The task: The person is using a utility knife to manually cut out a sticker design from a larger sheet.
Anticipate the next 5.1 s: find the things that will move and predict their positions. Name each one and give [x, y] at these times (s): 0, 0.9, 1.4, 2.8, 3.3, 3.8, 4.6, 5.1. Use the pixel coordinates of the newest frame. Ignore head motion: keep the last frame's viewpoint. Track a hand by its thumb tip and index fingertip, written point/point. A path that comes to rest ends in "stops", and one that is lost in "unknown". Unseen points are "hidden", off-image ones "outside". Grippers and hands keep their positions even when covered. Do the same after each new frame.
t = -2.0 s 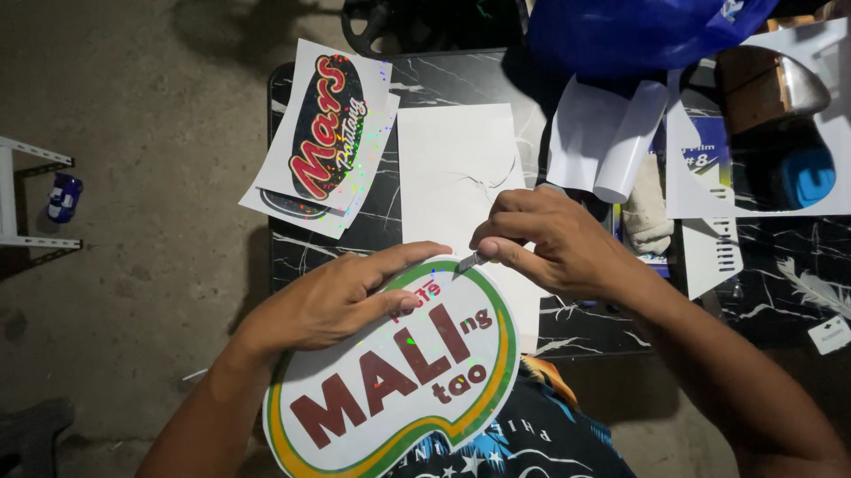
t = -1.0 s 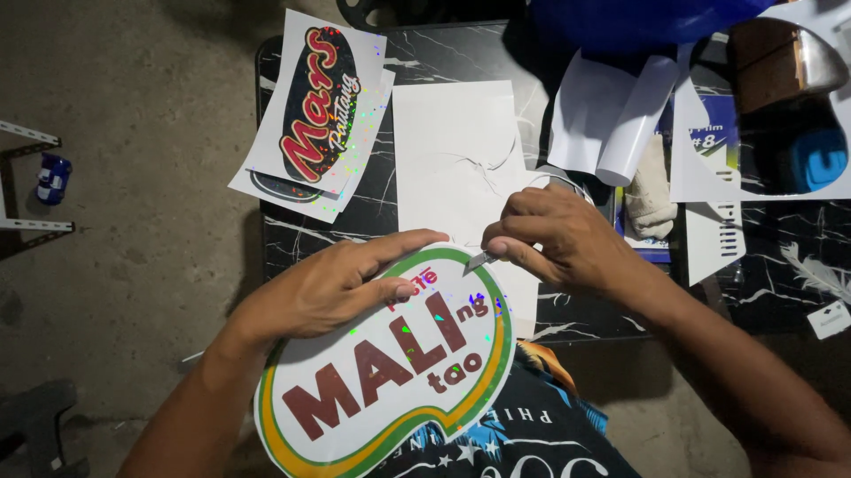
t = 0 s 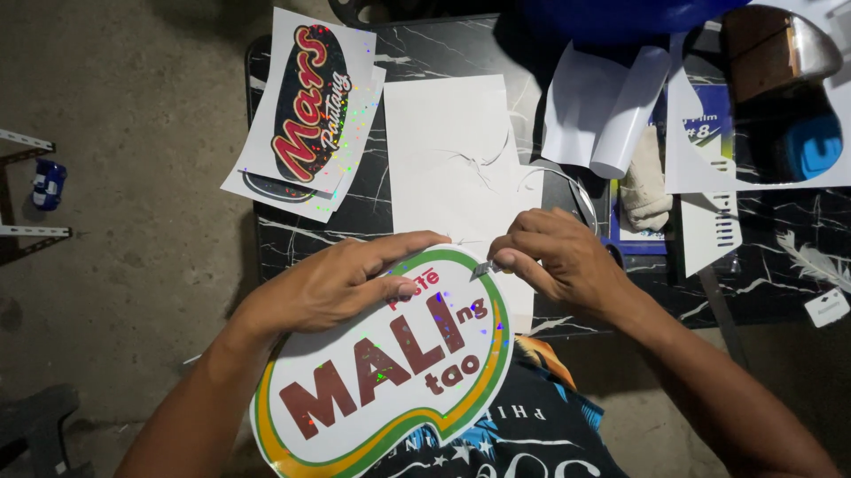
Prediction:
yellow and black utility knife: [492, 266] [495, 272] [504, 257] [493, 272] [529, 270] [549, 251] [481, 248] [487, 248]
right hand: [502, 258]/[498, 257] [505, 266]/[499, 266] [518, 246]/[505, 253] [495, 267]/[494, 263] [492, 299]/[498, 256] [514, 242]/[522, 238] [487, 235]/[496, 236] [498, 237]/[497, 240]

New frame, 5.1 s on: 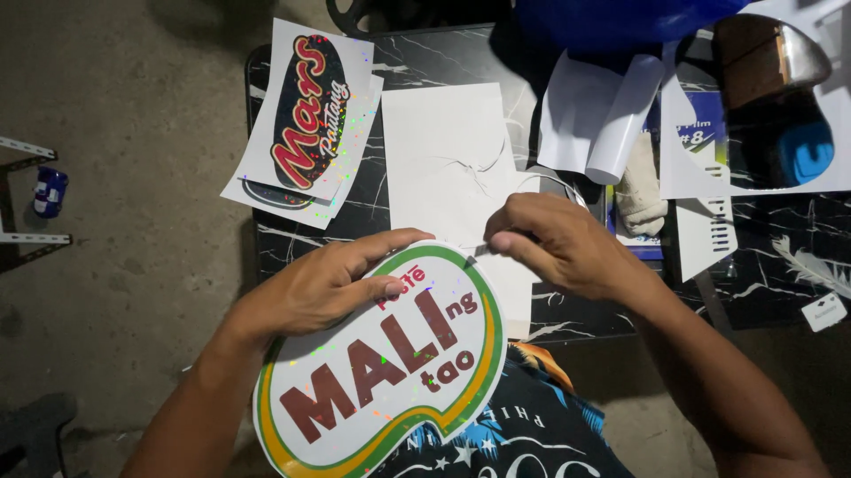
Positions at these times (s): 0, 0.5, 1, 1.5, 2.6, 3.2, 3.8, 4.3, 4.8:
yellow and black utility knife: [487, 248] [474, 254] [475, 257] [486, 230] [476, 253] [480, 259] [483, 262] [513, 244] [532, 223]
right hand: [498, 238]/[497, 241] [473, 251]/[470, 244] [475, 253]/[473, 249] [494, 222]/[492, 229] [474, 226]/[490, 241] [482, 229]/[496, 250] [486, 232]/[499, 255] [516, 225]/[508, 255] [491, 234]/[489, 245]

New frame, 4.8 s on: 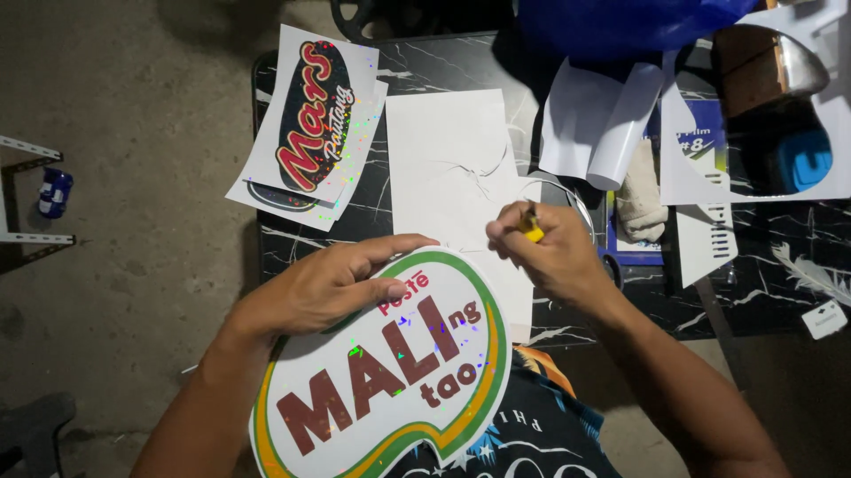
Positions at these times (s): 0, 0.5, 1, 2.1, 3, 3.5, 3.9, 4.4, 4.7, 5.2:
green-bordered MALI ng tao sticker cutout: [380, 368] [370, 331] [435, 227] [460, 275] [445, 278] [456, 279] [467, 302] [460, 339] [468, 346] [470, 351]
yellow and black utility knife: [531, 227] [541, 235] [547, 225] [572, 258] [550, 253] [544, 231] [525, 236] [512, 243] [497, 258] [496, 253]
left hand: [405, 287]/[433, 245] [367, 253]/[384, 211] [337, 189]/[333, 164] [358, 222]/[366, 237] [327, 237]/[355, 214] [335, 232]/[350, 211] [398, 218]/[386, 197] [402, 215]/[403, 234] [409, 223]/[408, 242] [412, 227]/[414, 249]
right hand: [490, 237]/[489, 249] [514, 223]/[505, 239] [513, 231]/[507, 221] [539, 265]/[536, 250] [515, 264]/[509, 253] [510, 251]/[506, 245] [497, 263]/[489, 254] [497, 256]/[487, 236] [488, 267]/[482, 250] [479, 262]/[478, 244]

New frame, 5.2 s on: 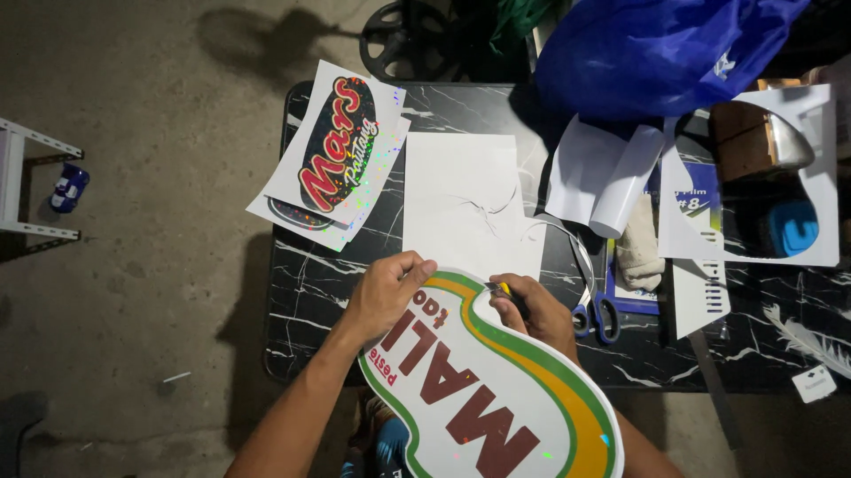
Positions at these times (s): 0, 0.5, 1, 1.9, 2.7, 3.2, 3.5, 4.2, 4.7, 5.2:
green-bordered MALI ng tao sticker cutout: [479, 388] [479, 393] [479, 393] [479, 394] [479, 397] [481, 393] [469, 321] [464, 297] [463, 281] [467, 273]
yellow and black utility knife: [509, 293] [506, 297] [506, 304] [504, 311] [511, 318] [514, 312] [613, 234] [512, 311] [496, 309] [487, 310]
left hand: [433, 263]/[429, 283] [434, 264]/[430, 283] [436, 264]/[432, 285] [439, 266]/[432, 286] [443, 267]/[436, 288] [442, 272]/[433, 284] [392, 268]/[390, 267] [389, 325]/[388, 311] [397, 339]/[394, 321] [403, 335]/[400, 316]
right hand: [493, 301]/[493, 284] [492, 301]/[488, 292] [490, 308]/[489, 297] [491, 318]/[483, 311] [500, 326]/[489, 318] [506, 321]/[495, 314] [604, 256]/[609, 218] [507, 346]/[512, 288] [495, 338]/[497, 289] [491, 341]/[491, 287]

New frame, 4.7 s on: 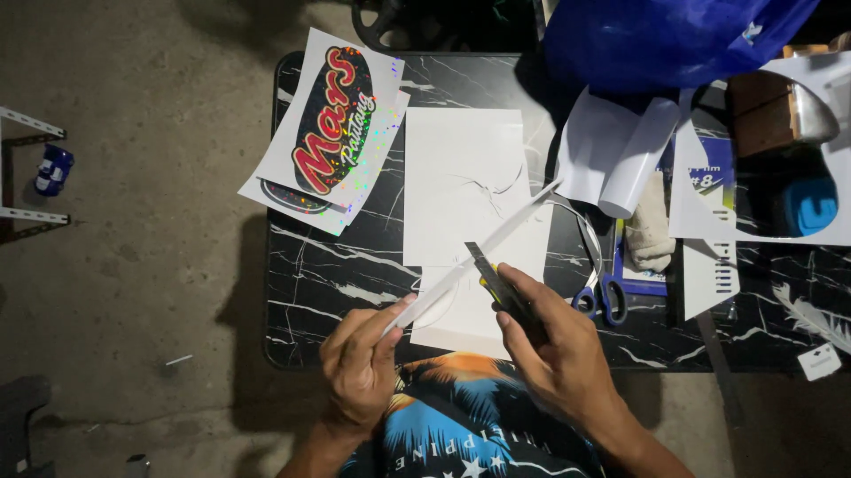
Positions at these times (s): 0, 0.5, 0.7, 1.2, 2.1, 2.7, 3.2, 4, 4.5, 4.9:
yellow and black utility knife: [503, 289] [493, 292] [493, 289] [497, 289] [490, 297] [539, 270] [517, 276] [498, 292] [505, 287] [550, 282]
left hand: [399, 323]/[395, 304] [405, 320]/[401, 300] [406, 318]/[401, 298] [407, 319]/[402, 299] [409, 324]/[401, 307] [381, 313]/[377, 297] [386, 318]/[383, 304] [413, 327]/[407, 309] [406, 322]/[401, 301] [391, 318]/[391, 308]
right hand: [502, 320]/[504, 269] [497, 323]/[498, 267] [498, 321]/[497, 264] [499, 319]/[498, 262] [497, 328]/[487, 273] [539, 307]/[546, 246] [519, 308]/[523, 251] [503, 324]/[501, 266] [509, 325]/[506, 269] [517, 304]/[516, 274]

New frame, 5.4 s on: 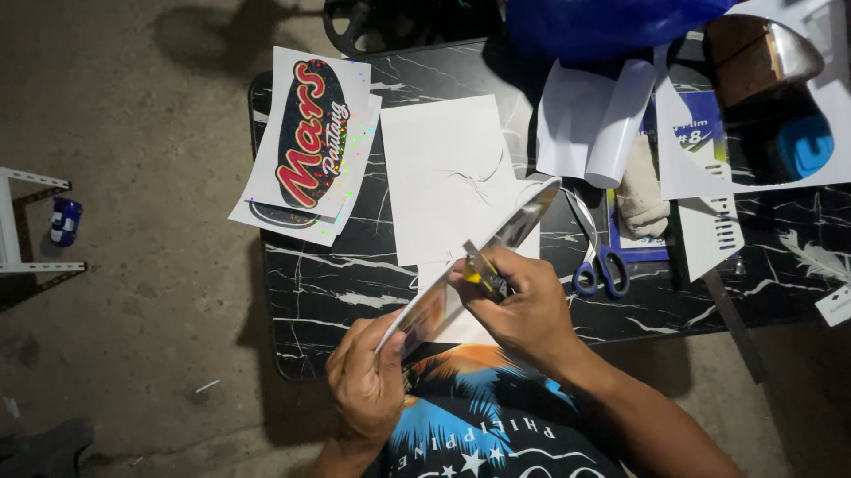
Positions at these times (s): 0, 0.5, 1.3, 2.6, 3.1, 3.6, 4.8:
green-bordered MALI ng tao sticker cutout: [465, 266] [455, 284] [422, 301] [399, 288] [409, 289] [418, 295] [411, 293]
yellow and black utility knife: [484, 271] [606, 196] [596, 253] [460, 137] [437, 163] [444, 176] [455, 183]
left hand: [400, 331]/[398, 311] [374, 323]/[372, 312] [300, 261]/[330, 246] [342, 185]/[354, 157] [366, 184]/[379, 159] [394, 190]/[409, 168] [378, 190]/[396, 168]
right hand: [458, 289]/[455, 271] [568, 200]/[572, 174] [562, 260]/[563, 253] [452, 148]/[433, 131] [427, 142]/[447, 167] [428, 135]/[461, 168] [447, 143]/[473, 175]

